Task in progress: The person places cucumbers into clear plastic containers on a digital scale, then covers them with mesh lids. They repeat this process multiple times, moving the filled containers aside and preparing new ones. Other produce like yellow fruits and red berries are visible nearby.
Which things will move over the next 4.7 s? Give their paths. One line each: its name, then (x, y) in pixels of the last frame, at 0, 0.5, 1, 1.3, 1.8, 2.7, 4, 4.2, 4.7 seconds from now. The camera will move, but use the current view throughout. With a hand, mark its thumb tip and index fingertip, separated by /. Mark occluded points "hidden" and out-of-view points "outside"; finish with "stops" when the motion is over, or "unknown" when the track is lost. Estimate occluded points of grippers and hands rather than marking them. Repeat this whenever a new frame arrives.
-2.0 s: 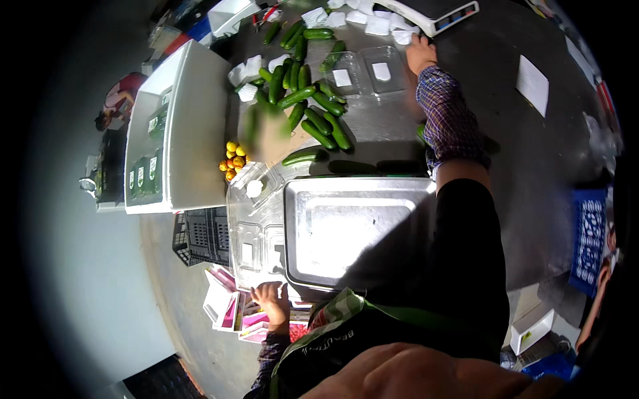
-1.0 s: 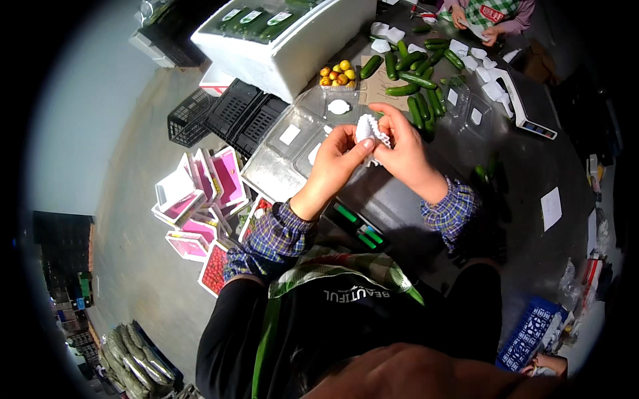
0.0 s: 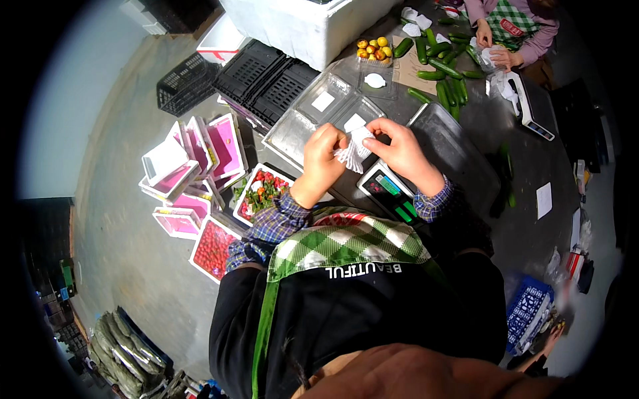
white foam mesh net: (354, 150) (359, 173) (358, 184) (354, 189) (369, 192) (345, 103) (319, 112) (318, 117) (292, 137)
clear plastic clamshell container: (338, 111) (338, 111) (338, 111) (338, 111) (338, 111) (338, 111) (338, 111) (341, 117) (316, 121)
left hand: (346, 149)/(343, 144) (360, 169)/(364, 161) (355, 172)/(356, 172) (349, 186)/(351, 194) (320, 165)/(323, 182) (317, 120)/(311, 117) (302, 108)/(299, 101) (295, 116)/(291, 114) (297, 159)/(295, 164)
right hand: (368, 143)/(368, 131) (371, 160)/(367, 152) (359, 173)/(357, 176) (366, 179)/(358, 180) (399, 146)/(397, 171) (365, 84)/(370, 80) (338, 94)/(332, 94) (326, 95)/(324, 97) (301, 136)/(297, 137)

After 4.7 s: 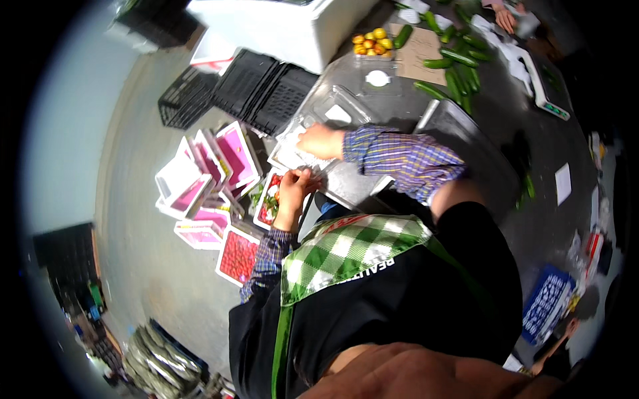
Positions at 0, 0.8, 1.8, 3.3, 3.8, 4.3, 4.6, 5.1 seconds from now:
white foam mesh net: (298, 147) (334, 146) stops
green cucumber: hidden hidden (512, 161) (451, 173) stops
green cucumber: hidden hidden (520, 158) (457, 156) stops
long green cucumber: hidden hidden (527, 157) (457, 153) (458, 153) (484, 122) (426, 74) (423, 66)
left hand: (306, 171)/(304, 176) (308, 168)/(309, 164) (299, 178)/(297, 175) (293, 192)/(292, 190) (299, 190)/(298, 188) (288, 190)/(288, 187) (285, 197)/(285, 195) (294, 192)/(293, 188)
right hand: (306, 146)/(303, 147) (517, 185)/(523, 177) (524, 171)/(532, 168) (477, 198)/(489, 166) (461, 200)/(467, 179) (485, 140)/(493, 127) (434, 73)/(434, 65) (451, 55)/(450, 53)

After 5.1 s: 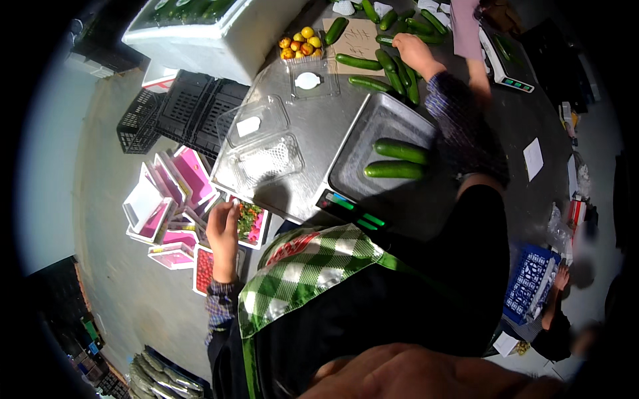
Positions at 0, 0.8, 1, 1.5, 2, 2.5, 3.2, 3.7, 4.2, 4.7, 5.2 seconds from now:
white foam mesh net: (268, 161) (268, 161) (268, 161) (268, 161) (268, 161) (268, 161) (262, 144) (402, 177) hidden hidden hidden
clear plastic clamshell container: (260, 143) (260, 143) (260, 143) (260, 143) (260, 143) (261, 137) (262, 127) (406, 155) stops
green cucumber: (393, 171) (393, 171) (393, 171) (393, 171) (393, 171) (390, 166) (398, 174) (437, 179) (402, 189) (406, 192) (405, 201)
green cucumber: (401, 151) (401, 151) (401, 151) (401, 151) (401, 151) (397, 150) (404, 160) (449, 167) (407, 174) (414, 178) (409, 185)
short green cucumber: (391, 41) (397, 54) (410, 111) (410, 135) (411, 140) (401, 135) (405, 145) (452, 151) (412, 160) (417, 159) (407, 169)
left hand: (234, 211)/(233, 207) outside outside (184, 345)/(209, 338) (241, 214)/(239, 210) (260, 185)/(251, 171) (257, 176)/(258, 170) (383, 202)/(384, 189) (378, 180)/(383, 158) (391, 176)/(394, 159) (385, 183)/(384, 172)
right hand: (394, 44)/(393, 42) (401, 68)/(406, 57) (423, 124)/(419, 106) (432, 142)/(430, 124) (429, 166)/(434, 124) (397, 176)/(403, 127) (404, 180)/(403, 134) (436, 191)/(455, 141) (410, 180)/(419, 155) (426, 168)/(430, 157) (419, 169)/(418, 161)

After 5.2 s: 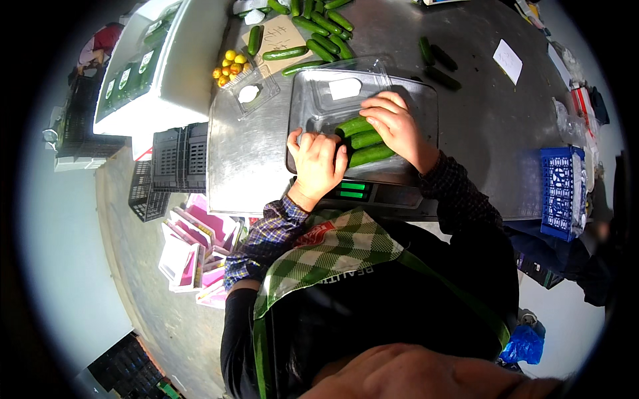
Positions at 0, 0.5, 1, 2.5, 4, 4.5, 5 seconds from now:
clear plastic clamshell container: (349, 112) (349, 112) (349, 112) (338, 112) (163, 45) (159, 38) (153, 31)
green cucumber: (368, 156) (365, 157) (359, 151) (335, 133) hidden hidden hidden
green cucumber: (364, 140) (360, 141) (353, 134) (331, 115) hidden hidden hidden
short green cucumber: (357, 126) (357, 125) (352, 122) (343, 93) hidden hidden hidden
left hand: (343, 148)/(337, 139) (347, 148)/(344, 132) (351, 139)/(329, 107) (287, 148)/(286, 125) (145, 31)/(148, 38) (144, 20)/(141, 24) (267, 161)/(270, 157)
right hand: (371, 121)/(366, 113) (365, 138)/(361, 109) (361, 135)/(361, 100) (388, 141)/(388, 139) (372, 178)/(371, 170) (350, 173)/(348, 167) (446, 163)/(447, 156)

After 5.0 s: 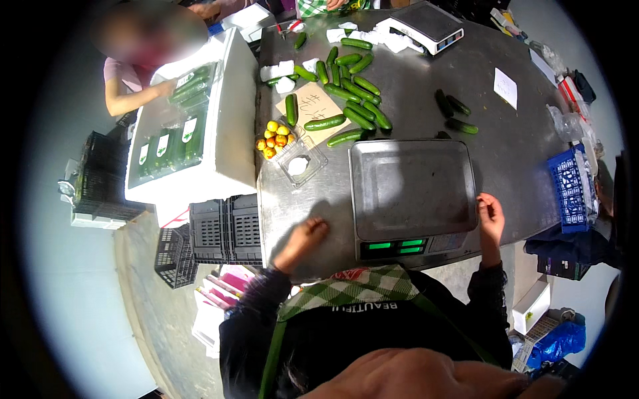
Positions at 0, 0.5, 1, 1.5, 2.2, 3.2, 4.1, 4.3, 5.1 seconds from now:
curved green cucumber: (461, 126) (461, 126) (460, 124) (443, 125) (407, 132) (362, 63) (359, 130) (348, 119) (418, 106)
left hand: (324, 229)/(324, 224) (323, 255)/(325, 251) (320, 277)/(320, 274) (323, 273)/(320, 270) (327, 272)/(324, 270) (332, 276)/(327, 273) (331, 274)/(325, 277) (330, 273)/(328, 279) (328, 260)/(328, 258)
right hand: (480, 203)/(479, 196) (474, 154)/(481, 142) (458, 146)/(455, 125) (444, 133)/(440, 120) (415, 138)/(402, 128) (356, 71)/(361, 57) (369, 134)/(368, 120) (357, 125)/(358, 108) (425, 96)/(424, 91)

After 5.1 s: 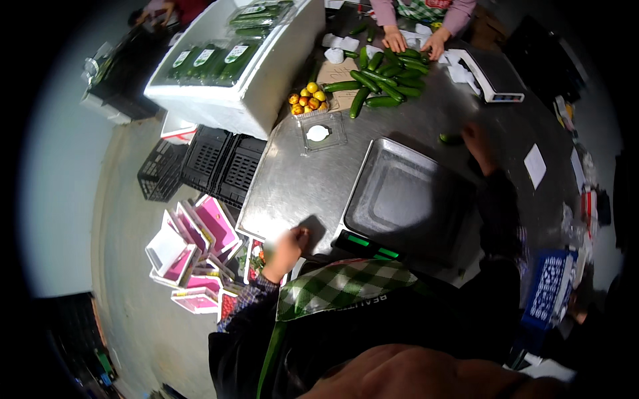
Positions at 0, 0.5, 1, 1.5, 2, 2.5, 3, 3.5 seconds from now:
small yellow fruit: hidden hidden (309, 91) hidden hidden hidden hidden (398, 395)
left hand: (304, 233)/(305, 231) (316, 102)/(308, 92) (305, 92)/(307, 99) (290, 188)/(295, 200) (324, 233)/(335, 227) (340, 267)/(355, 250) (403, 309)/(404, 309) (361, 313)/(365, 312)
right hand: (463, 133)/(464, 129) (441, 318)/(443, 315) (396, 303)/(398, 299) (376, 292)/(376, 285) (313, 250)/(309, 246) (316, 280)/(321, 273) (364, 322)/(375, 312) outside/(389, 396)

